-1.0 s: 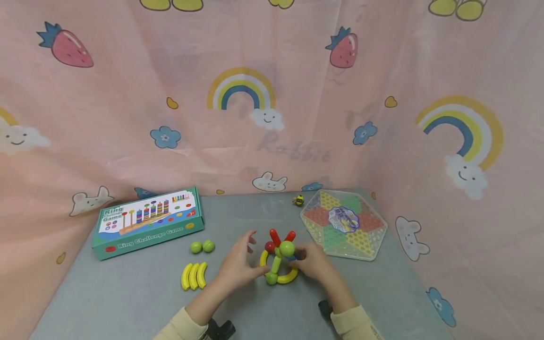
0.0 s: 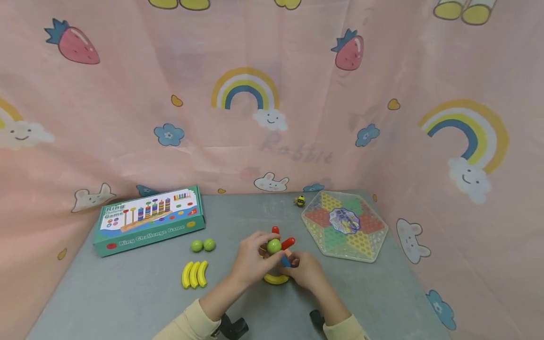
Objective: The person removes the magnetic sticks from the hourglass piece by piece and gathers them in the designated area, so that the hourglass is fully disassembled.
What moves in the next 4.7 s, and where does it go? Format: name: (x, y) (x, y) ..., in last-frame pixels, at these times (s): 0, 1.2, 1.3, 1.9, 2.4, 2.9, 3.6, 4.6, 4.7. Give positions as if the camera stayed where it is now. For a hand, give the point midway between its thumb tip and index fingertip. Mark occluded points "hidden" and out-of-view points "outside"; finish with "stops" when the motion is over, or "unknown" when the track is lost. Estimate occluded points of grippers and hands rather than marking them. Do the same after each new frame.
green magnetic ball: (275, 246) (255, 237) (251, 235) (228, 236) (221, 243) stops
left hand: (290, 244) (270, 235) (265, 234) (241, 236) (232, 242) (232, 244) (240, 239) (278, 262) (278, 263)
right hand: (292, 264) (292, 266) (292, 266) (292, 266) (292, 267) (292, 267) (292, 267) (293, 241) (291, 242)

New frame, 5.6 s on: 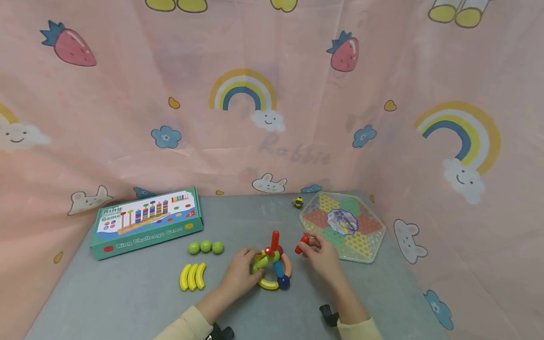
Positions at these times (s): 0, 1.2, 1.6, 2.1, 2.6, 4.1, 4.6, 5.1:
red magnetic stick: (302, 245) (313, 281) stops
red magnetic stick: (275, 240) (273, 246) (274, 247) (279, 248) (279, 246) (316, 261) (320, 276) (317, 277)
red magnetic stick: hidden (274, 260) (274, 261) hidden hidden (272, 269) stops
blue magnetic stick: (279, 269) (266, 273) (265, 274) (266, 273) (266, 274) (255, 268) stops
green magnetic ball: (254, 266) (251, 258) (251, 258) (258, 256) hidden hidden hidden (269, 252)
red magnetic ball: hidden (280, 261) (280, 263) (284, 266) (283, 265) (279, 277) (274, 285) (274, 284)
dark blue magnetic ball: (284, 282) (265, 289) (264, 289) (264, 289) hidden (246, 276) (244, 270) (242, 270)
yellow curved magnetic stick: (268, 284) (251, 280) (251, 280) (253, 272) (255, 277) (250, 259) stops
pink curved magnetic stick: (287, 265) (279, 279) (279, 281) (280, 283) (282, 282) (264, 287) (258, 287) (257, 286)
left hand: (271, 262) (262, 257) (261, 261) (266, 261) (276, 266) (262, 265) (259, 263) (258, 269)
right hand: (308, 238) (318, 272) (317, 255) (289, 246) (282, 246) (322, 258) (326, 274) (329, 267)

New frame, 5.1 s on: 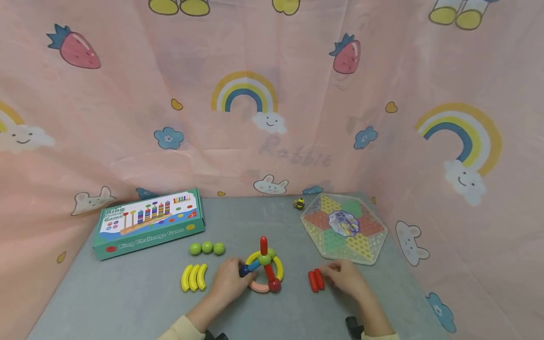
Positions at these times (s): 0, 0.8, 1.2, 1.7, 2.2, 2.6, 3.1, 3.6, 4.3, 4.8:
red magnetic stick: (264, 246) (268, 247) (269, 245) (271, 244) (291, 239) (320, 258) (324, 275) stops
red magnetic ball: (275, 285) (272, 289) (272, 290) (273, 290) (276, 292) (277, 292) (276, 292) (276, 292) (283, 277) (286, 278)
yellow curved magnetic stick: (279, 267) (282, 274) (282, 276) (282, 278) (284, 275) (284, 275) (284, 274) (284, 274) (278, 262) (278, 262)
left hand: (259, 270) (259, 268) (259, 268) (259, 268) (260, 272) (261, 271) (261, 271) (261, 270) (260, 271) (281, 264)
right hand: (330, 268) (290, 238) (274, 244) (275, 243) (297, 237) (326, 258) (331, 275) (328, 263) (281, 279) (281, 278)

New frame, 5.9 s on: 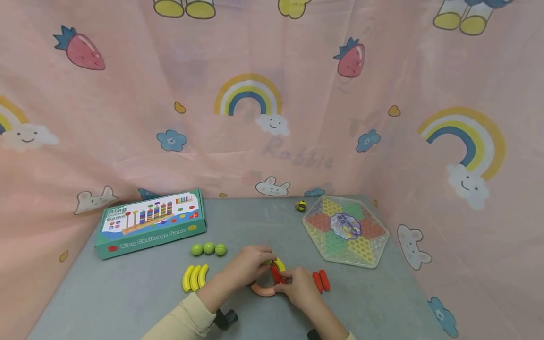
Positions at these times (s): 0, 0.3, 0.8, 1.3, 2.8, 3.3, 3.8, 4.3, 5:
green magnetic ball: (267, 256) (266, 252) (240, 240) (235, 246) stops
red magnetic stick: (275, 274) (275, 274) (275, 274) (275, 274) (278, 269) (306, 265) (330, 265) (333, 275) hidden
light green magnetic stick: hidden hidden (269, 261) (269, 261) (269, 261) (273, 265) (276, 270) stops
green magnetic ball: hidden hidden (269, 255) (269, 255) (269, 255) (278, 261) (283, 268) stops
red magnetic ball: (287, 280) (287, 280) (287, 280) (287, 280) hidden (274, 295) (272, 300) (272, 300) (268, 296)
dark blue magnetic ball: hidden (250, 279) (250, 279) (250, 279) (250, 279) (248, 272) (249, 270) (249, 270) (254, 264)
yellow curved magnetic stick: (280, 264) (280, 264) (280, 264) (280, 264) (280, 264) (283, 279) (284, 285) stops
yellow curved magnetic stick: hidden hidden (255, 262) (255, 262) (255, 262) (261, 259) (266, 262) (266, 262) (270, 259)
pink curved magnetic stick: (264, 291) (264, 291) (264, 291) (264, 291) (264, 291) (258, 292) (257, 294) (257, 293) (253, 280)
left hand: (282, 262) (279, 251) (254, 240) (246, 245) (268, 271) (263, 269) (265, 271) (265, 270) (268, 266)
right hand: (283, 280) (283, 281) (284, 281) (284, 282) (282, 273) (313, 264) (336, 267) (342, 278) (323, 262)

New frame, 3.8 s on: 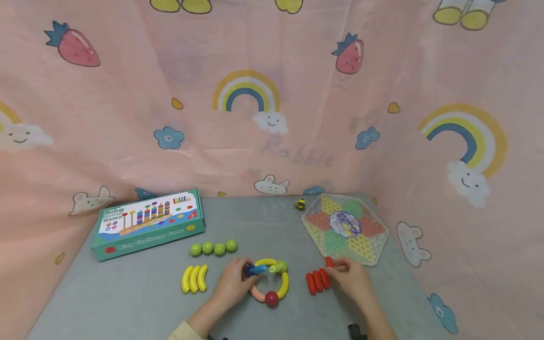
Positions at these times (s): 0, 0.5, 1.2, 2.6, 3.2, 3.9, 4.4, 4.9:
red magnetic stick: (330, 263) (333, 274) hidden (331, 278) stops
light green magnetic stick: (275, 269) (275, 269) (277, 268) (287, 258) (314, 256) (339, 273) stops
blue magnetic stick: (260, 269) (260, 269) (262, 264) (269, 264) (273, 261) (271, 261) (272, 264) (279, 270)
green magnetic ball: (282, 267) (282, 267) (285, 268) (289, 281) (283, 291) (273, 293) (269, 296) (264, 297)
red magnetic ball: (272, 299) (272, 299) (267, 296) (259, 293) (252, 281) (247, 272) (247, 270) (256, 265)
dark blue magnetic ball: (248, 270) (248, 270) (253, 264) (264, 260) (274, 257) (275, 259) (278, 263) (286, 272)
yellow curved magnetic stick: (284, 285) (285, 285) (283, 286) (277, 297) (267, 296) (256, 291) (253, 291) (252, 279)
yellow curved magnetic stick: (265, 262) (265, 262) (269, 259) (280, 265) (285, 273) (281, 277) (280, 281) (281, 292)
pink curved magnetic stick: (257, 294) (257, 293) (252, 281) (255, 275) (259, 264) (257, 259) (260, 259) (272, 262)
right hand: (336, 266) (341, 277) (322, 261) (293, 257) (320, 255) (345, 272) (348, 270) (303, 268)

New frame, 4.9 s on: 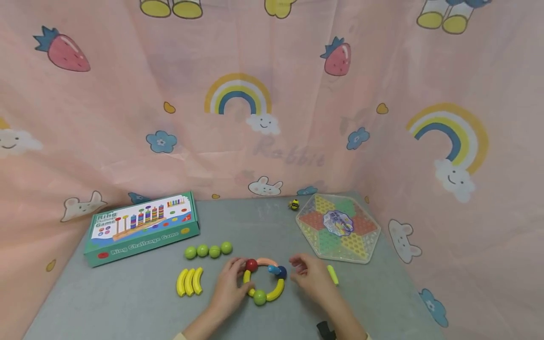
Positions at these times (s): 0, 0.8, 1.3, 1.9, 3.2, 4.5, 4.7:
blue magnetic stick: (275, 270) (272, 265) (311, 260) (338, 264) (339, 273) stops
yellow curved magnetic stick: (247, 280) (248, 282) (248, 282) (248, 282) (248, 284) (237, 281) (220, 277)
left hand: (259, 269) (261, 278) (261, 277) (261, 277) (260, 281) (252, 278) (236, 274)
right hand: (298, 267) (278, 267) (317, 259) (345, 268) (282, 279) stops

